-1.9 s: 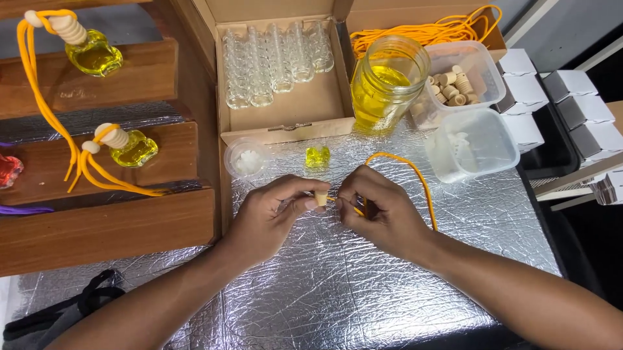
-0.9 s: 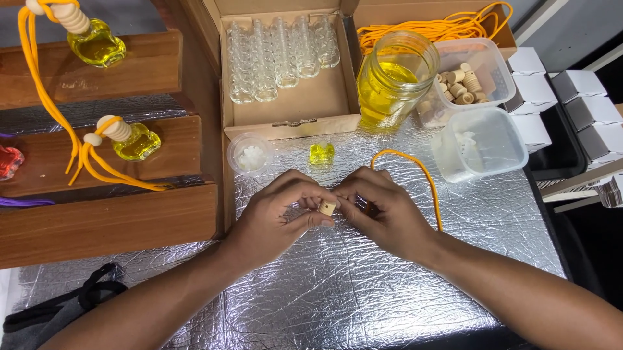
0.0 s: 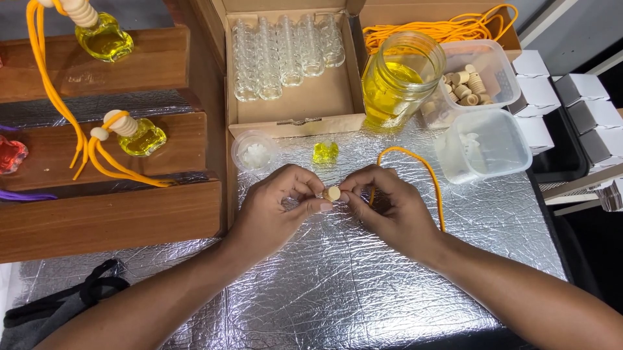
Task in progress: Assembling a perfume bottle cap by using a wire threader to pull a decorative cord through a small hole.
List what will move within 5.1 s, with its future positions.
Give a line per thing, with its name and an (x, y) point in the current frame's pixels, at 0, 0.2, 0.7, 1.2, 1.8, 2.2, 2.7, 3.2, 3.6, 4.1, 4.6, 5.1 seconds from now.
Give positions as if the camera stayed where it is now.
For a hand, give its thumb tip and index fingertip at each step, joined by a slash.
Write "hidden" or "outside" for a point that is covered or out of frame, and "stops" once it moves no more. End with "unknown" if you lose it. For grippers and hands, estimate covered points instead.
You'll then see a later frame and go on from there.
left hand: (326, 205)/(321, 191) (324, 197)/(323, 189) (320, 193)/(325, 196) (320, 196)/(324, 197) (315, 201)/(320, 201) (315, 191)/(324, 188) (317, 198)/(326, 189) (317, 207)/(330, 187) (319, 202)/(327, 192) (314, 213)/(325, 191) (323, 208)/(330, 197) (318, 208)/(330, 196)
right hand: (345, 198)/(340, 188) (341, 199)/(340, 186) (336, 212)/(336, 188) (339, 207)/(335, 188) (344, 199)/(338, 179) (343, 200)/(337, 179) (344, 200)/(341, 181) (346, 196)/(342, 179) (343, 204)/(338, 186) (344, 200)/(340, 181) (341, 209)/(340, 188) (341, 209)/(340, 192)

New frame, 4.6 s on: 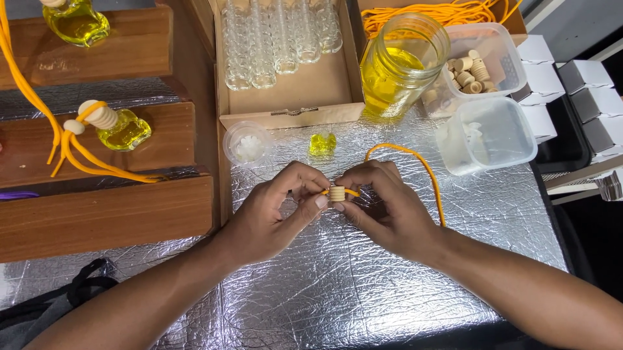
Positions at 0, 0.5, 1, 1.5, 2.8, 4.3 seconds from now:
ribbed wooden bottle cap: (337, 193) (340, 195) (342, 189) (341, 190) (347, 181) (343, 188)
single orange cord: (409, 151) (410, 151) (412, 152) (415, 153) (421, 160) (330, 190)
left hand: (321, 202)/(329, 191) (316, 203)/(329, 189) (321, 202)/(338, 184) (322, 201)/(330, 185) (319, 218)/(337, 176) (323, 205)/(336, 182)
right hand: (340, 203)/(339, 182) (340, 204)/(339, 185) (342, 197)/(342, 177) (343, 197)/(342, 178) (350, 191)/(349, 169) (347, 193)/(344, 175)

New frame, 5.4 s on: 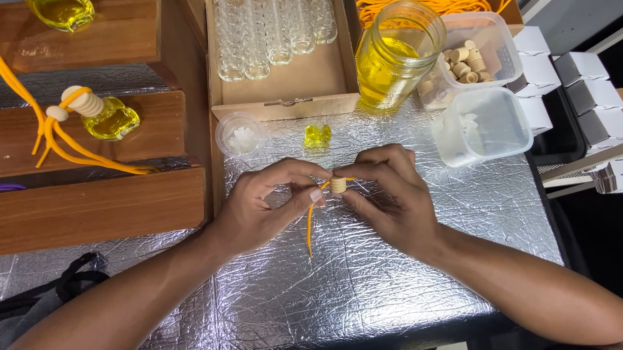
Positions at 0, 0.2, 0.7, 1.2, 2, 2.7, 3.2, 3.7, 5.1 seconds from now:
ribbed wooden bottle cap: (338, 185) (340, 181) (343, 175) (344, 174) (348, 171) (350, 169) (350, 167) (337, 206) (348, 164)
single orange cord: (325, 184) (326, 182) (330, 181) (332, 180) (335, 177) (337, 175) (338, 173) (321, 205) (358, 167)
left hand: (317, 195)/(331, 174) (317, 197)/(332, 171) (317, 202)/(335, 165) (319, 206)/(335, 164) (319, 205)/(335, 162) (318, 209)/(336, 161) (318, 210)/(335, 158) (311, 205)/(331, 159) (312, 205)/(311, 238)
right hand: (343, 189)/(340, 171) (344, 187)/(342, 166) (347, 182)/(346, 161) (348, 181)/(347, 160) (351, 175)/(349, 158) (350, 175)/(352, 155) (352, 173)/(352, 153) (340, 209)/(336, 193) (344, 176)/(347, 159)

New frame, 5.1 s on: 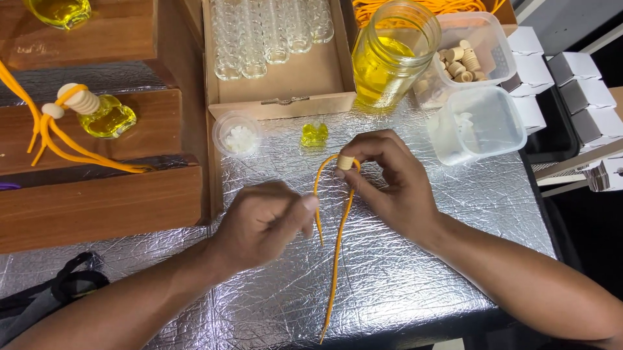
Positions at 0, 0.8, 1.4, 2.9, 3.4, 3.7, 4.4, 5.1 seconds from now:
ribbed wooden bottle cap: (345, 162) (331, 172) (335, 167) (338, 164) (338, 162) stops
single orange cord: (354, 165) (346, 191) (352, 186) (356, 184) stops
left hand: (310, 203)/(309, 236) (311, 183)/(324, 167) (311, 183)/(327, 162) (312, 196)/(331, 160) (312, 196)/(333, 159) (313, 197)/(334, 158) (313, 199)/(334, 159) (317, 203)/(338, 156)
right hand: (341, 174)/(344, 158) (338, 172)/(330, 159) (341, 163)/(332, 158) (343, 159)/(336, 155) (344, 158)/(336, 153) (344, 159)/(336, 152) (345, 156)/(339, 151) (346, 154)/(339, 147)

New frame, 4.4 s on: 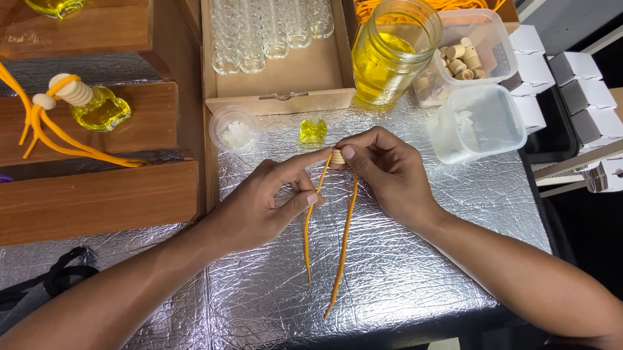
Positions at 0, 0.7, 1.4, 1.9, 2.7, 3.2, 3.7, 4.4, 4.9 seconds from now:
ribbed wooden bottle cap: (338, 157) (338, 155) (338, 155) (338, 154) (338, 155) (327, 179) (323, 188) (337, 155) (346, 137)
single orange cord: (355, 179) (358, 180) (358, 180) (358, 179) (356, 179) (347, 193) (331, 200) (344, 175) (348, 169)
left hand: (309, 195)/(332, 155) (313, 199)/(336, 152) (313, 203)/(335, 154) (315, 204)/(336, 151) (313, 206)/(334, 151) (301, 173)/(315, 154) (308, 185)/(327, 152) (329, 214)/(349, 223) (342, 253)/(345, 250)
right hand: (343, 152)/(337, 147) (343, 150)/(337, 143) (343, 149)/(337, 142) (345, 148)/(339, 140) (345, 149)/(336, 142) (332, 172)/(325, 166) (329, 186)/(323, 175) (343, 147)/(336, 139) (355, 128)/(348, 123)

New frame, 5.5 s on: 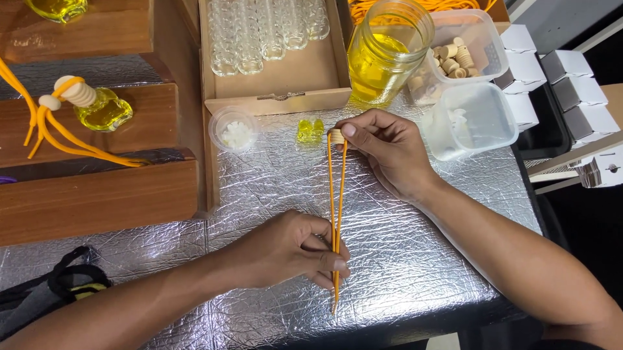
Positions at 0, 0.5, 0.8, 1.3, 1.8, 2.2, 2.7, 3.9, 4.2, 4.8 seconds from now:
ribbed wooden bottle cap: (336, 137) (336, 139) (335, 139) (334, 145) (324, 175) stops
single orange cord: (344, 167) (343, 167) (343, 168) (350, 170) (344, 192) stops
left hand: (343, 266)/(346, 263) (345, 271)/(345, 269) (346, 273)/(344, 274) (343, 241)/(338, 252) (313, 182)/(316, 172) (311, 183)/(316, 174) (310, 182)/(317, 171) (309, 184)/(317, 168) (308, 185)/(318, 167) (306, 173)/(316, 168)
right hand: (348, 134)/(342, 127) (347, 135)/(340, 129) (346, 136)/(340, 131) (342, 140)/(338, 139) (330, 170)/(324, 167) (331, 168)/(326, 167) (334, 166)/(329, 164) (333, 164)/(328, 162) (331, 164)/(327, 162) (328, 167)/(324, 167)

